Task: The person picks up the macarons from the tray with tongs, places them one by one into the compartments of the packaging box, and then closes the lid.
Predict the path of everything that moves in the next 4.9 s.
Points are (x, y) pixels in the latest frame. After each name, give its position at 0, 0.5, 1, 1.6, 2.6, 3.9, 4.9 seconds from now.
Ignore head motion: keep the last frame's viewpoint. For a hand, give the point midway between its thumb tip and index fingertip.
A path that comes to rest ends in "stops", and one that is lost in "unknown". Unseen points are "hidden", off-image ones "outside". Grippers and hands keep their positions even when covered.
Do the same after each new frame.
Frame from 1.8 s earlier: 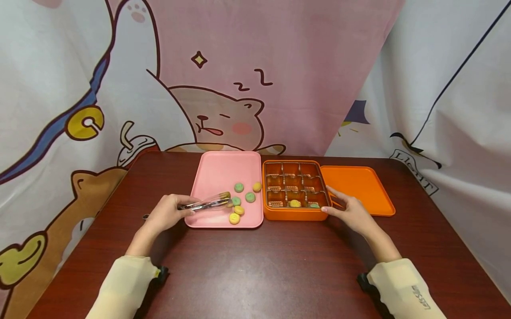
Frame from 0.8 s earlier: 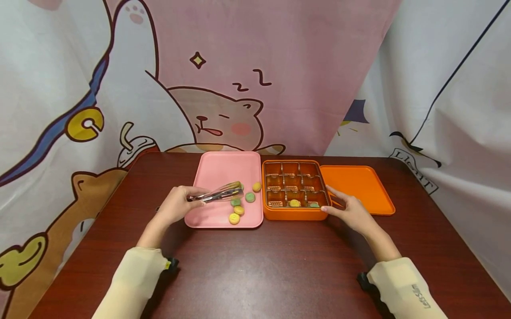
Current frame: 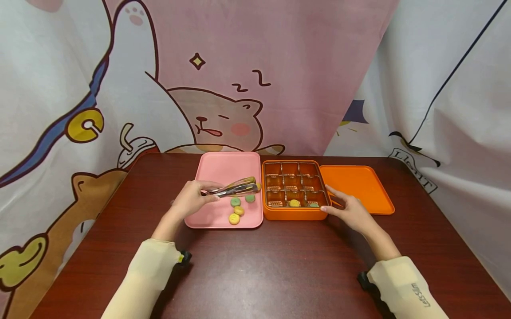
metal tongs: (229, 191) (238, 189) (245, 190) (252, 192) (256, 194) (242, 193) (229, 199)
yellow macaron: (251, 181) (260, 180) (267, 181) (272, 185) (275, 204) stops
left hand: (227, 193) (235, 191) (244, 192) (249, 195) (252, 197) (240, 196) (227, 202)

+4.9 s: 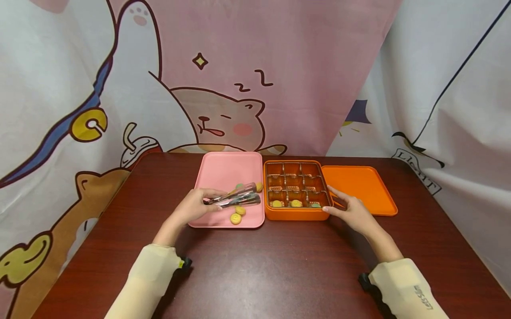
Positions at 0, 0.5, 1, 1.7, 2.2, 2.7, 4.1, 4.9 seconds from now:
metal tongs: (231, 198) (226, 203) (223, 207) (222, 208) (223, 204) (225, 200) (248, 185) (269, 175)
yellow macaron: (240, 210) (240, 210) (240, 210) (241, 208) (242, 203) (244, 198) (268, 182) (287, 171)
left hand: (229, 202) (224, 206) (221, 210) (220, 210) (220, 207) (223, 203) (245, 187) (266, 178)

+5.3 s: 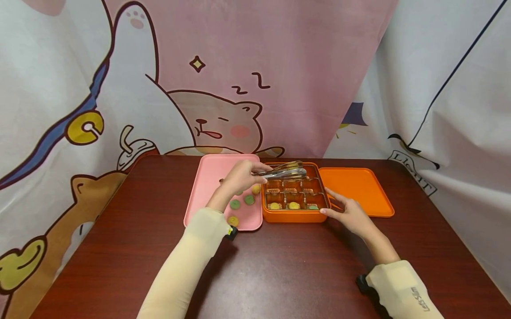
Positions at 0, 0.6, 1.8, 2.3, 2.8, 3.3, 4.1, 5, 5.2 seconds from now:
metal tongs: (279, 173) (291, 175) (292, 179) (288, 179) (281, 179) (273, 180) (254, 184) (232, 194) (228, 198)
yellow macaron: (297, 170) (309, 173) (307, 190) stops
left hand: (275, 176) (288, 177) (289, 181) (285, 180) (278, 181) (269, 183) (250, 187) (229, 197) (226, 200)

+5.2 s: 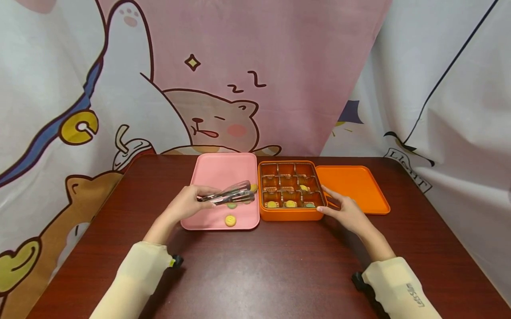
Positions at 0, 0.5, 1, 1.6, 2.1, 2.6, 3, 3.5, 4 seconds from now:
metal tongs: (224, 197) (216, 204) (211, 210) (208, 215) (208, 215) (207, 213) (207, 210) (210, 204) (217, 195)
yellow macaron: (230, 221) (230, 221) (230, 221) (230, 221) (230, 218) (228, 214) (228, 210) (232, 203) (238, 192)
left hand: (223, 199) (214, 206) (208, 212) (206, 217) (205, 218) (203, 216) (202, 213) (206, 206) (215, 199)

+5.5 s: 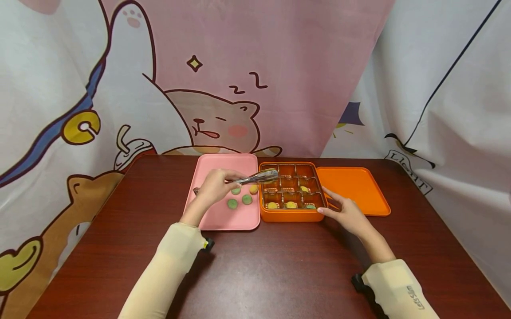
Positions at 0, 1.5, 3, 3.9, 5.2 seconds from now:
metal tongs: (251, 180) (271, 179) (253, 182) (231, 189) (211, 204)
yellow macaron: (271, 177) (289, 190) stops
left hand: (249, 182) (270, 181) (250, 183) (229, 191) (210, 206)

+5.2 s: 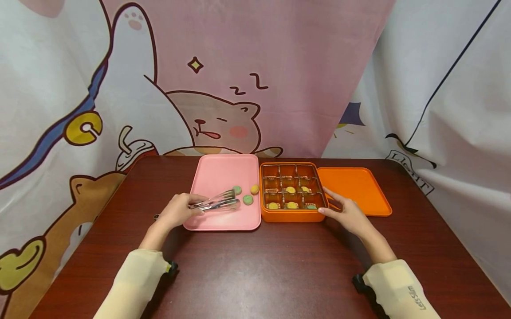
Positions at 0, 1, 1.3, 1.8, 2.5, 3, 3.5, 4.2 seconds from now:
metal tongs: (212, 204) (210, 202) (211, 200) (216, 195) (228, 187) (238, 181) (248, 180) (253, 183)
green macaron: (233, 204) (231, 200) (232, 195) (236, 189) (248, 181) (259, 176) (268, 175) (272, 190)
left hand: (211, 207) (209, 205) (209, 202) (215, 198) (229, 189) (239, 184) (249, 183) (253, 185)

